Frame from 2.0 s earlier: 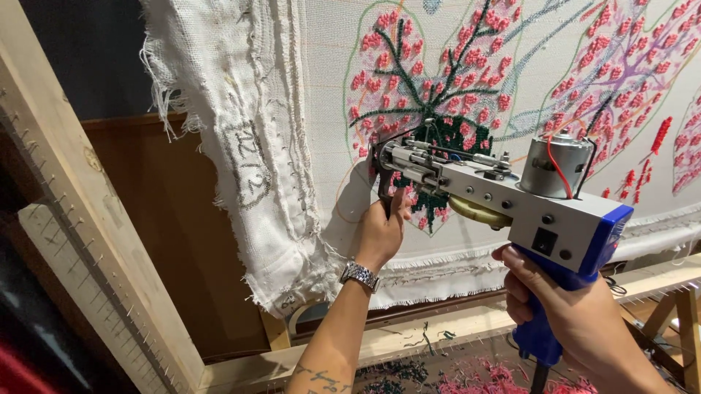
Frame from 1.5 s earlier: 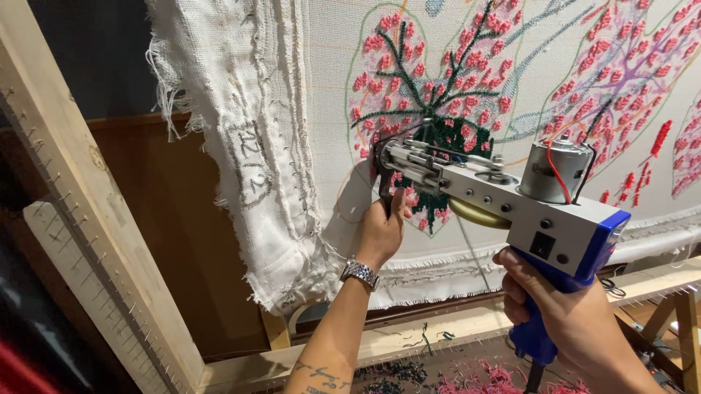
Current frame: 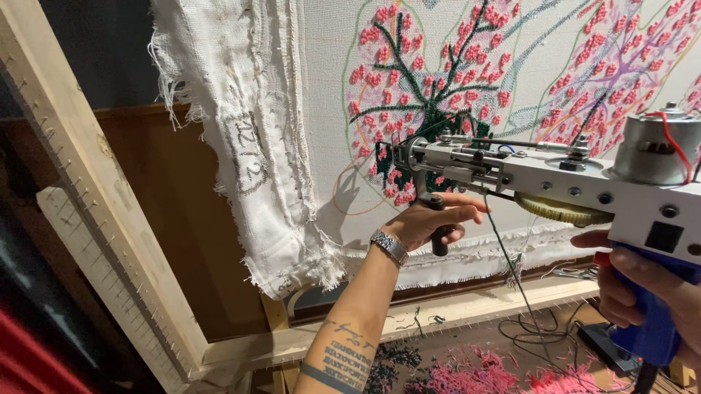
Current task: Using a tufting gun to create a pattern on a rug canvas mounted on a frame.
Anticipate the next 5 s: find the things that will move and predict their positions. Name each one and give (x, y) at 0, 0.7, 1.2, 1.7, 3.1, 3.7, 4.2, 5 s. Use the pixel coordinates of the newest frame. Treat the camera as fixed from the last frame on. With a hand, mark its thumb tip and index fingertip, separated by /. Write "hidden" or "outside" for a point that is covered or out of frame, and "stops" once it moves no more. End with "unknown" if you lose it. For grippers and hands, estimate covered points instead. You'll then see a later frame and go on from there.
silver and blue tufting gun: (620, 202) (655, 204) (628, 182) (578, 177) (500, 200) (510, 190) (511, 185) (601, 185)
left hand: (473, 212)/(485, 210) (487, 220)/(501, 226) (468, 216)/(482, 222) (454, 221)/(458, 229) (425, 192)/(431, 197) (428, 183)/(433, 189) (422, 177)/(430, 184) (465, 200)/(476, 205)
right hand: (610, 251)/(584, 245) (655, 250)/(603, 241) (630, 230)/(581, 239) (584, 222)/(551, 227) (488, 242)/(482, 254) (497, 233)/(487, 247) (497, 228)/(486, 240) (595, 238)/(561, 240)

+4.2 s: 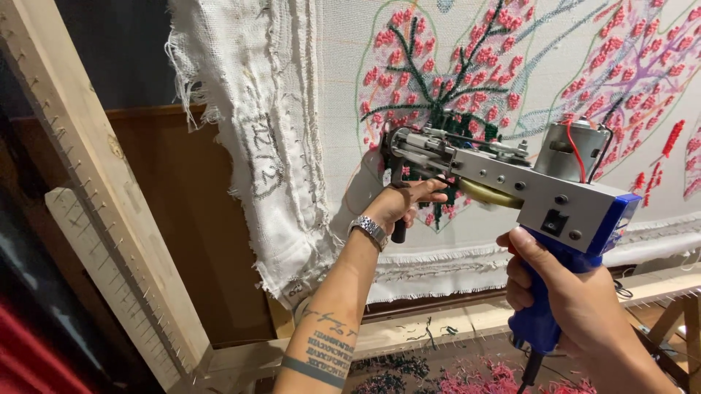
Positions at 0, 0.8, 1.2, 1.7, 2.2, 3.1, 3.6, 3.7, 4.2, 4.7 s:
silver and blue tufting gun: (532, 192) (630, 194) (603, 200) (568, 189) (538, 191) (549, 192) (524, 198) (528, 197) (531, 184) (534, 174)
left hand: (435, 180)/(442, 187) (484, 206)/(493, 211) (480, 233)/(473, 236) (467, 216)/(472, 219) (453, 196)/(456, 203) (454, 193)/(460, 190) (439, 184)/(449, 191) (440, 182)/(453, 184) (441, 174)/(455, 179) (441, 164)/(456, 170)
right hand: (521, 238)/(506, 250) (622, 250)/(583, 250) (604, 251)/(574, 250) (569, 238)/(544, 243) (530, 240)/(522, 249) (541, 241)/(521, 250) (515, 247)/(504, 255) (517, 245)/(505, 255) (519, 230)/(508, 244) (522, 219)/(509, 234)

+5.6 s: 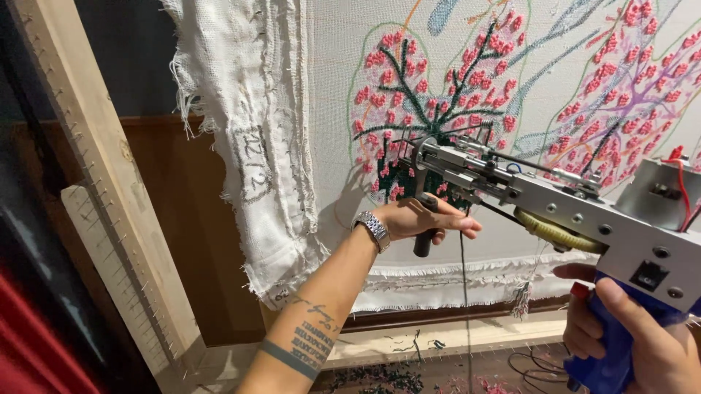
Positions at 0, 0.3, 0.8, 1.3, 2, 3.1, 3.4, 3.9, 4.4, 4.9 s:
silver and blue tufting gun: (618, 236) (601, 244) (594, 237) (588, 224) (582, 213) (539, 220) (538, 217) (555, 226) (519, 210) (526, 207)
left hand: (469, 222)/(478, 229) (469, 245)/(467, 252) (456, 253)/(456, 259) (453, 253)/(450, 257) (459, 221)/(471, 228) (443, 215)/(442, 227) (443, 215)/(442, 227) (444, 217)/(450, 225) (437, 206)/(435, 219) (436, 213)/(420, 225)
right hand: (604, 284)/(568, 273) (591, 289)/(559, 280) (592, 288)/(558, 285) (589, 277)/(555, 277) (583, 265)/(552, 269) (527, 267)/(520, 267) (531, 265)/(523, 267) (547, 271)/(536, 266) (511, 256)/(505, 255) (511, 257)/(506, 262)

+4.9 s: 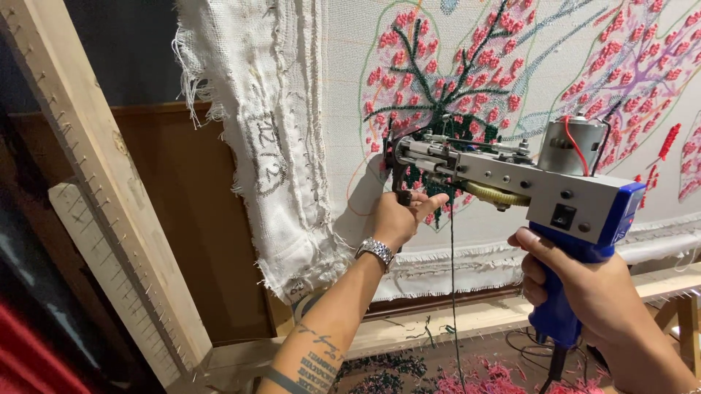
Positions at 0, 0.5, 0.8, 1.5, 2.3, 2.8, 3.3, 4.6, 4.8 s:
silver and blue tufting gun: (538, 188) (532, 201) (531, 201) (528, 193) (529, 183) (564, 184) (641, 219) (642, 204) (624, 200)
left hand: (443, 199)/(427, 213) (435, 200)/(428, 209) (436, 199)/(430, 211) (434, 191)/(422, 202) (426, 183)/(424, 188) (447, 183)/(452, 180) (491, 201)/(497, 204) (598, 316)/(586, 276) (585, 309)/(578, 280)
right hand: (529, 239)/(521, 244) (523, 251)/(512, 251) (524, 253)/(511, 252) (512, 240)/(505, 250) (510, 228)/(503, 238) (552, 234)/(528, 233) (636, 264)/(585, 255) (667, 245)/(578, 236) (654, 241)/(571, 236)

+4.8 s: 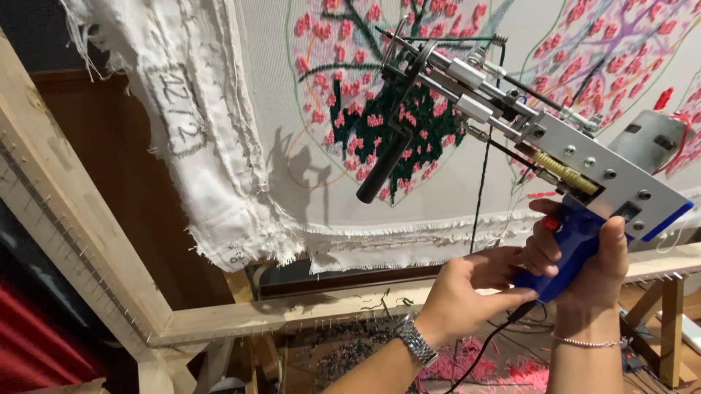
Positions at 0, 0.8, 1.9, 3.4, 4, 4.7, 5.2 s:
silver and blue tufting gun: (594, 175) (582, 181) (587, 180) (548, 198) (582, 214) (618, 216) (592, 179)
left hand: (530, 296)/(531, 264) (514, 306)/(507, 295) (514, 305)/(511, 294) (382, 213)/(404, 221) (415, 224)/(425, 236) (441, 219)/(435, 222) (438, 186)/(431, 191)
right hand: (626, 224)/(539, 216) (609, 225)/(528, 218) (615, 227)/(528, 216) (582, 265)/(536, 244) (576, 261)/(551, 268) (606, 278)/(585, 282) (573, 251)/(552, 245)

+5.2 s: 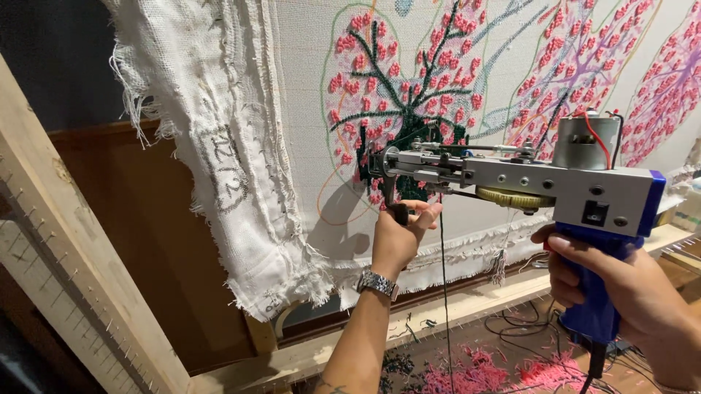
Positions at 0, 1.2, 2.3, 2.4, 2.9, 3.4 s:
silver and blue tufting gun: (560, 187) (488, 193) (484, 191) (484, 200) (496, 189) (490, 184)
left hand: (438, 207)/(429, 212) (412, 199)/(404, 199) (410, 197)/(405, 193) (409, 194)/(406, 193) (407, 199)/(408, 199) (409, 189)/(408, 189)
right hand: (559, 244)/(539, 243) (482, 242)/(474, 243) (479, 241)/(469, 242) (477, 245)/(469, 243) (489, 241)/(482, 246) (489, 236)/(478, 239)

